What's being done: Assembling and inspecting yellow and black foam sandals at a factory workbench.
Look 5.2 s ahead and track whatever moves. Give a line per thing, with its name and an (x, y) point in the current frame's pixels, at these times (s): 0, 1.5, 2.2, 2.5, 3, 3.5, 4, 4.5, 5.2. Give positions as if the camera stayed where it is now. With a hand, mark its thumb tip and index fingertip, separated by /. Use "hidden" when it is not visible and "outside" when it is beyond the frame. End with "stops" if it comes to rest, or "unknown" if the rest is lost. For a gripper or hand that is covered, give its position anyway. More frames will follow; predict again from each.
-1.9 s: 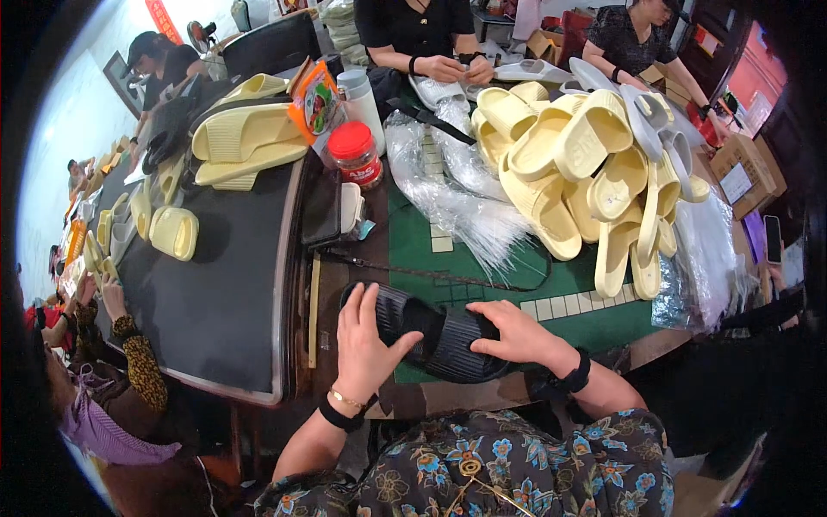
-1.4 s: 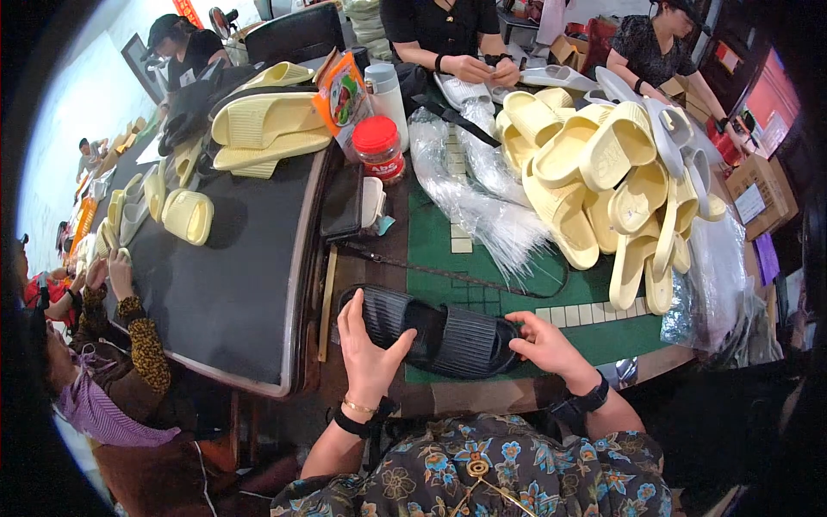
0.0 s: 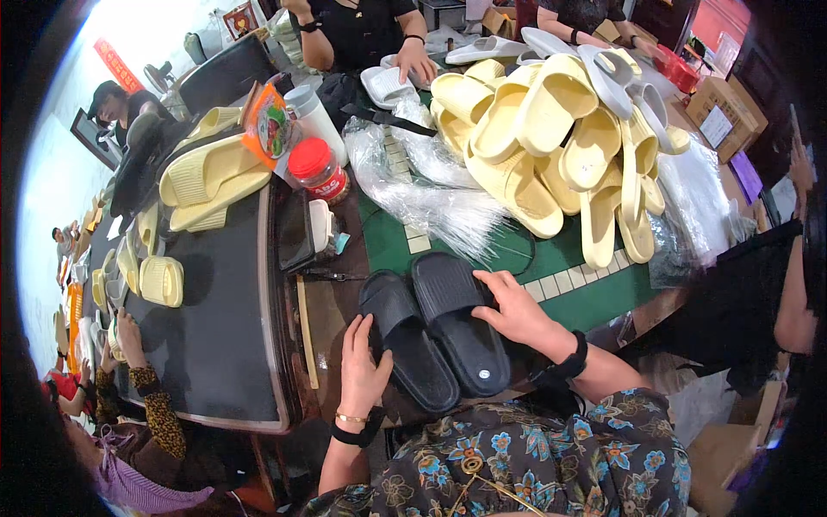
black foam sandal: (406, 341) (388, 345) stops
black foam sandal: (459, 321) (441, 316) stops
clear plastic tie: hidden hidden (497, 300) (486, 318) (464, 313) (412, 335) (359, 355) (405, 372) (420, 366)
clear plastic tie: hidden hidden hidden hidden hidden hidden hidden (472, 340) (438, 337)
left hand: (388, 355)/(369, 317) (371, 357)/(357, 329) (423, 353)/(424, 332) (480, 337)/(487, 320) (471, 338)/(473, 329) (421, 396)/(425, 395) (375, 369)/(385, 367) (410, 392)/(416, 401) (398, 370)/(389, 361)
right hand: (476, 314)/(478, 274) (481, 220)/(478, 217) (526, 317)/(527, 315) (503, 345)/(504, 340) (427, 238)/(422, 236) (441, 227)/(429, 225) (490, 371)/(485, 361) (482, 394)/(493, 388) (446, 337)/(453, 332)

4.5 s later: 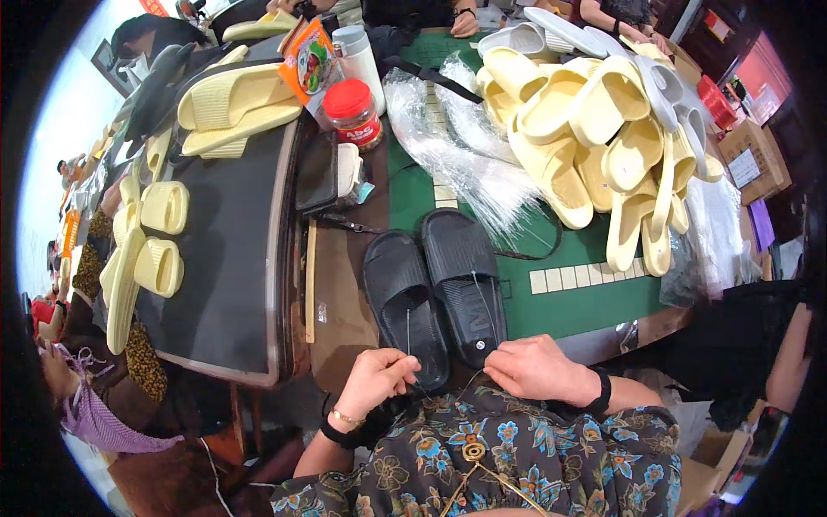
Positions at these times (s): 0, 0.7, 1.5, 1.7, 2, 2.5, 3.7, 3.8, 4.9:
clear plastic tie: (408, 339) (426, 334) (418, 308) (409, 307) (396, 295) (381, 247) (401, 240) stops
clear plastic tie: (486, 317) (449, 308) (455, 290) (455, 290) (459, 284) (464, 219) (413, 239) stops
left hand: (411, 360)/(414, 371) (402, 336)/(394, 324) (417, 325)/(414, 313) (405, 321)/(402, 307) (387, 304)/(384, 298) (370, 250)/(361, 254) (400, 247)/(394, 228) stops
right hand: (487, 374)/(499, 370) (457, 309)/(465, 305) (473, 306)/(463, 281) (477, 309)/(467, 287) (479, 302)/(472, 288) (470, 212)/(481, 212) (417, 236)/(419, 231) stops

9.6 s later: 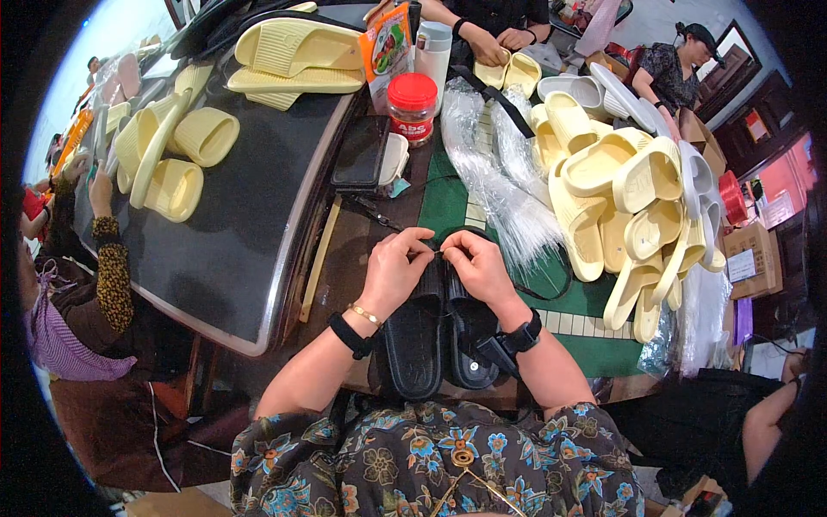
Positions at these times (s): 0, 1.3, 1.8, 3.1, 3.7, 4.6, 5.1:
black foam sandal: (413, 328) (413, 328) (413, 328) (413, 328) (661, 187) (675, 133) (675, 133)
black foam sandal: (470, 322) (470, 322) (470, 322) (478, 314) (676, 202) (710, 191) (710, 191)
yellow foam sandal: (156, 147) (156, 147) (156, 147) (156, 147) (128, 136) (355, 224) (348, 236)
yellow foam sandal: (133, 141) (133, 141) (133, 141) (133, 141) (116, 108) (468, 304) (465, 299)
left hand: (429, 255)/(429, 236) (430, 256)/(429, 251) (441, 250)/(438, 246) (295, 200)/(263, 155) (110, 193)/(95, 181) (421, 308)/(420, 271) (366, 280)/(366, 252)
right hand: (448, 251)/(446, 248) (444, 254)/(446, 254) (456, 243)/(459, 251) (459, 297)/(466, 244) (725, 171)/(726, 137) (501, 307)/(519, 267) (480, 299)/(489, 280)

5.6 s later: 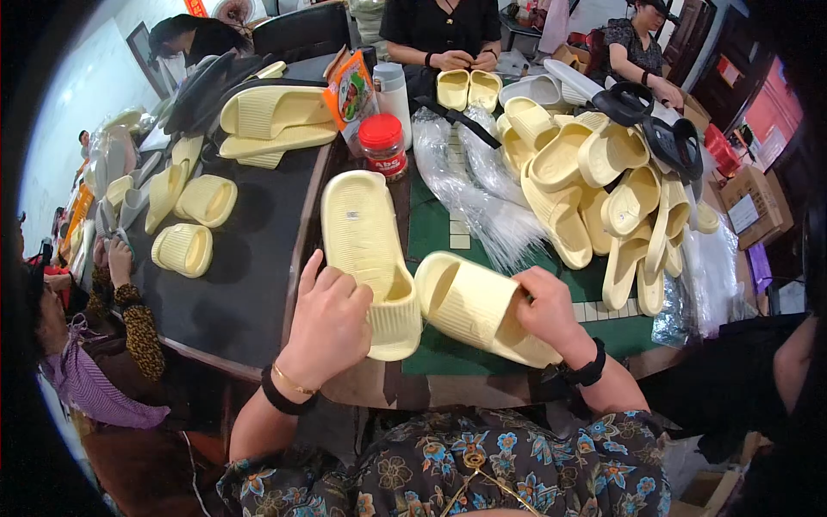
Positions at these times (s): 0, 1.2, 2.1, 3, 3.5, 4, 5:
yellow foam sandal: (370, 262) (445, 309) (439, 332) (469, 305) (472, 300) (455, 311) (457, 305)
yellow foam sandal: (488, 310) (502, 233) (368, 309) (386, 314) (383, 308) (396, 315) (400, 310)
left hand: (356, 315)/(358, 308) (423, 342)/(413, 319) (366, 320)/(412, 309) (371, 336)/(352, 287) (362, 327)/(341, 284) (381, 331)/(358, 302) (448, 342)/(453, 308)
right hand: (516, 298)/(512, 286) (545, 237)/(546, 225) (440, 304)/(441, 283) (497, 293)/(499, 272) (498, 293)/(504, 272) (477, 311)/(486, 294) (552, 302)/(553, 302)

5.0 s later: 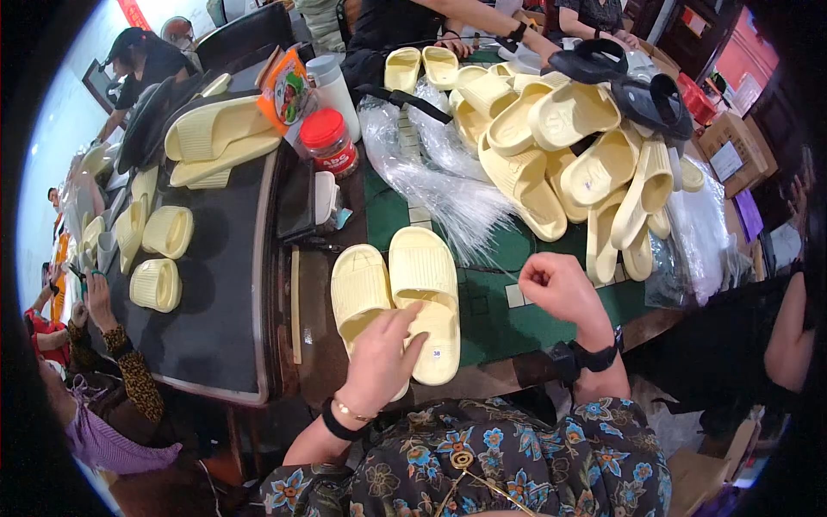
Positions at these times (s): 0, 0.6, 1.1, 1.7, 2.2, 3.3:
clear plastic tie: (504, 271) (470, 305) (397, 320) (310, 334) (376, 372) (385, 325)
clear plastic tie: hidden hidden hidden hidden (431, 391) (419, 315)
left hand: (421, 340)/(419, 305) (467, 328)/(479, 317) (447, 392)/(452, 389) (351, 340)/(359, 335) (365, 364)/(374, 378) (381, 343)/(367, 331)
right hand: (527, 283)/(529, 282) (474, 239)/(470, 231) (455, 222)/(441, 210) (461, 388)/(446, 372) (457, 375)/(464, 371) (437, 328)/(442, 326)

